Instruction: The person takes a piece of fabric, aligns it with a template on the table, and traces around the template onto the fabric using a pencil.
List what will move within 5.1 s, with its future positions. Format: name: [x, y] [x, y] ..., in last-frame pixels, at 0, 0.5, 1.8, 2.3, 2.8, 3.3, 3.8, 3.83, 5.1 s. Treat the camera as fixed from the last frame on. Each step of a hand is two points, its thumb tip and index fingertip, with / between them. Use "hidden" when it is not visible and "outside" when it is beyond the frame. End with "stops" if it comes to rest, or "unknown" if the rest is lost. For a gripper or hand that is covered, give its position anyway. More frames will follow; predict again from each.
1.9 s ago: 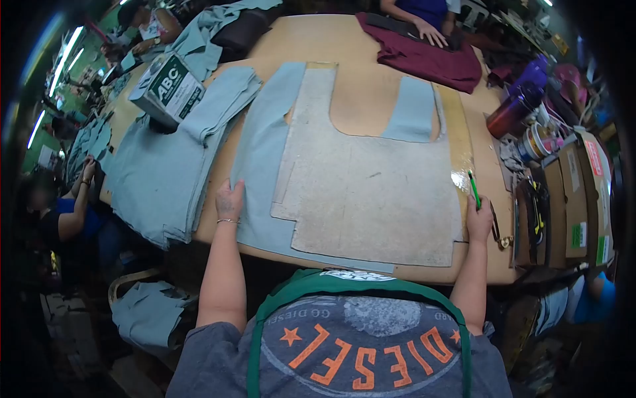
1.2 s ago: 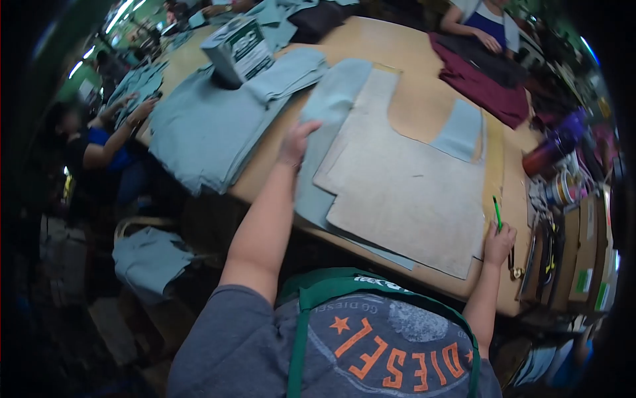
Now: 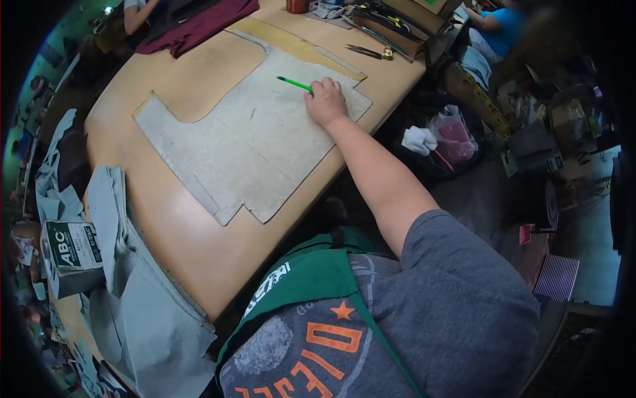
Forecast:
green pencil: [295, 84] [302, 83] [299, 61] [303, 70] [299, 81] [304, 78] [304, 76] [303, 76] [295, 87]
U-shaped cardboard template: [253, 129] [262, 132] [242, 101] [249, 109] [246, 123] [257, 117] [261, 116] [261, 116] [264, 128]
light blue U-shaped fabric piece: [149, 328] [138, 330] [159, 318] [159, 318] [159, 318] [163, 303] [167, 320] [164, 330] outside
right hand: [307, 96]/[312, 90] [308, 94]/[315, 90] [308, 76]/[319, 72] [307, 85]/[318, 81] [302, 96]/[311, 91] [307, 91]/[316, 87] [306, 89]/[317, 87] [307, 89]/[317, 87] [300, 98]/[308, 95]

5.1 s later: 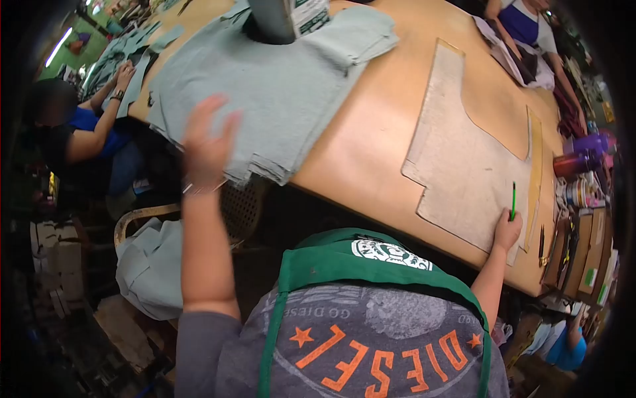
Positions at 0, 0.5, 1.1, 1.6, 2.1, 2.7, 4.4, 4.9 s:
green pencil: [514, 201] [501, 208] [497, 212] [494, 216] [532, 232] [596, 267] hidden hidden
U-shaped cardboard template: [472, 179] [488, 186] [498, 183] [505, 181] [520, 197] stops
light blue U-shaped fabric piece: [263, 104] [255, 88] [257, 83] [253, 78] [236, 68] [246, 64] hidden [239, 67]
left hand: [237, 114]/[224, 99] [339, 76]/[326, 75] [343, 61]/[333, 58] [318, 58]/[307, 57] [288, 60]/[281, 63] [299, 57]/[290, 59] unknown
right hand: [507, 208]/[509, 213] [501, 218]/[504, 219] [498, 221]/[503, 221] [498, 224]/[502, 221] [601, 259]/[607, 249] [596, 275]/[593, 267] unknown

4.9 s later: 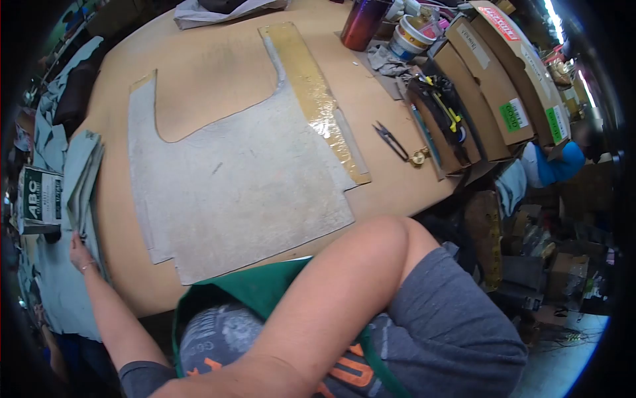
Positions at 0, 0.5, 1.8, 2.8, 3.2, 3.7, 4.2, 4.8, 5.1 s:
green pencil: hidden hidden [343, 144] [348, 144] [344, 147] [338, 152] [337, 154] [193, 215] [197, 202]
U-shaped cardboard template: [243, 179] [243, 179] [233, 180] [232, 176] [243, 178] [239, 186] [233, 191] [148, 235] [132, 227]
light blue U-shaped fabric piece: [62, 274] hidden [70, 291] [48, 300] [82, 334] [80, 365] [80, 365] [71, 357] [94, 330]

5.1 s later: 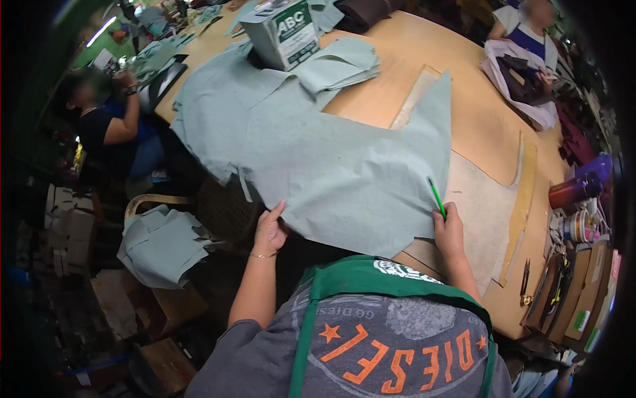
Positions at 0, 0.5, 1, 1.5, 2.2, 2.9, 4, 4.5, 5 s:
green pencil: [437, 197] [520, 272] hidden [549, 204] [509, 253] [512, 256] [578, 273] [567, 310] [562, 321]
U-shaped cardboard template: [475, 204] [475, 204] [475, 204] [475, 204] [475, 204] [520, 287] [590, 204] hidden hidden
light blue U-shaped fabric piece: [343, 179] [484, 223] [538, 75] [528, 134] [482, 201] [468, 212] [464, 193] [457, 201] [477, 206]
left hand: [280, 203]/[284, 198] [327, 202]/[342, 195] outside [392, 101]/[394, 105] [353, 194]/[347, 195] [391, 191]/[389, 164] [398, 166]/[388, 135] [401, 168]/[393, 136] [508, 167]/[507, 154]
right hand: [433, 214]/[440, 214] [503, 276]/[507, 268] [602, 152]/[600, 149] [533, 205]/[533, 205] [499, 263]/[508, 261] [509, 271]/[513, 270] [563, 266]/[566, 263] [568, 284]/[572, 284] [566, 292]/[568, 295]

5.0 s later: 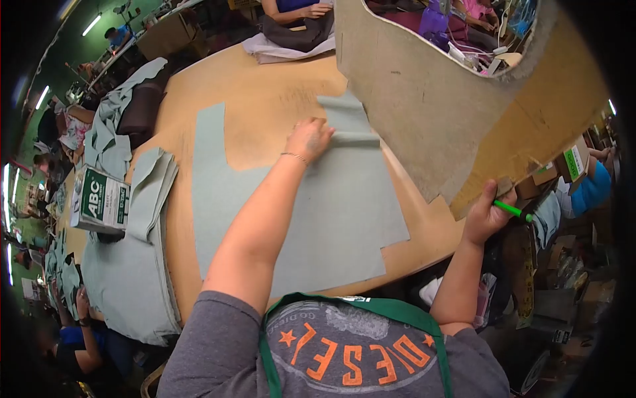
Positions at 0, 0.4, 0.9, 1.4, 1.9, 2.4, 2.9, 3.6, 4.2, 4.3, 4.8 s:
green pencil: [513, 210] [521, 216] [552, 254] [558, 328] [563, 347] [565, 352] [558, 254] [375, 170] [383, 168] stops
U-shaped cardboard template: [447, 114] [403, 73] [443, 118] [488, 229] [517, 246] [518, 226] [351, 295] [278, 238] [276, 237] [271, 238] [277, 233]
light blue U-shaped fabric piece: [313, 214] [325, 214] [296, 207] [294, 215] [294, 216] [295, 216] [272, 164] stops
left hand: [329, 131]/[321, 119] [337, 114]/[332, 102] [343, 240]/[347, 209] [361, 281]/[366, 265] [364, 277]/[362, 273] [313, 283]/[308, 257] [196, 232]/[200, 212] [203, 256]/[201, 252] [211, 253]/[205, 251] [214, 249]/[203, 244] [195, 243]/[191, 244]
right hand: [492, 182]/[497, 180] [499, 187]/[507, 183] [531, 225]/[540, 217] [550, 300]/[559, 291] [558, 321]/[567, 312] [563, 330]/[572, 315] [534, 247]/[530, 226] [377, 180]/[387, 172] [379, 185]/[389, 181] stops

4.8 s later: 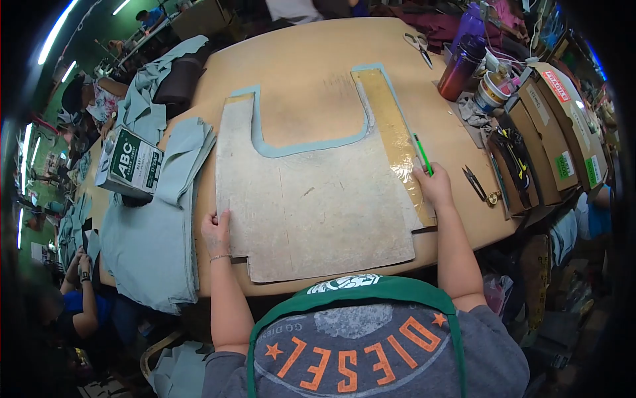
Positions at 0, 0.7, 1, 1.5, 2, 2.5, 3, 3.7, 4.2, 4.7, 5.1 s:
green pencil: [423, 154] [427, 150] [424, 146] [429, 143] [428, 142] [426, 148] [428, 147] [423, 148] [422, 149] stops
U-shaped cardboard template: [320, 202] [327, 195] [327, 189] [322, 188] [326, 191] [319, 194] [324, 190] [333, 191] [332, 191] [330, 189] [327, 188]
left hand: [228, 210]/[223, 213] [244, 206]/[232, 206] [241, 208]/[226, 205] [247, 213]/[232, 208] [246, 213]/[230, 204] stops
right hand: [415, 170]/[424, 173] [418, 167]/[429, 165] [418, 162]/[430, 159] [417, 161]/[428, 162] [421, 160]/[427, 158] [419, 167]/[425, 162] [420, 168]/[426, 160] [416, 168]/[427, 163] [417, 170]/[428, 166] [417, 168]/[428, 160] [418, 169]/[426, 159]

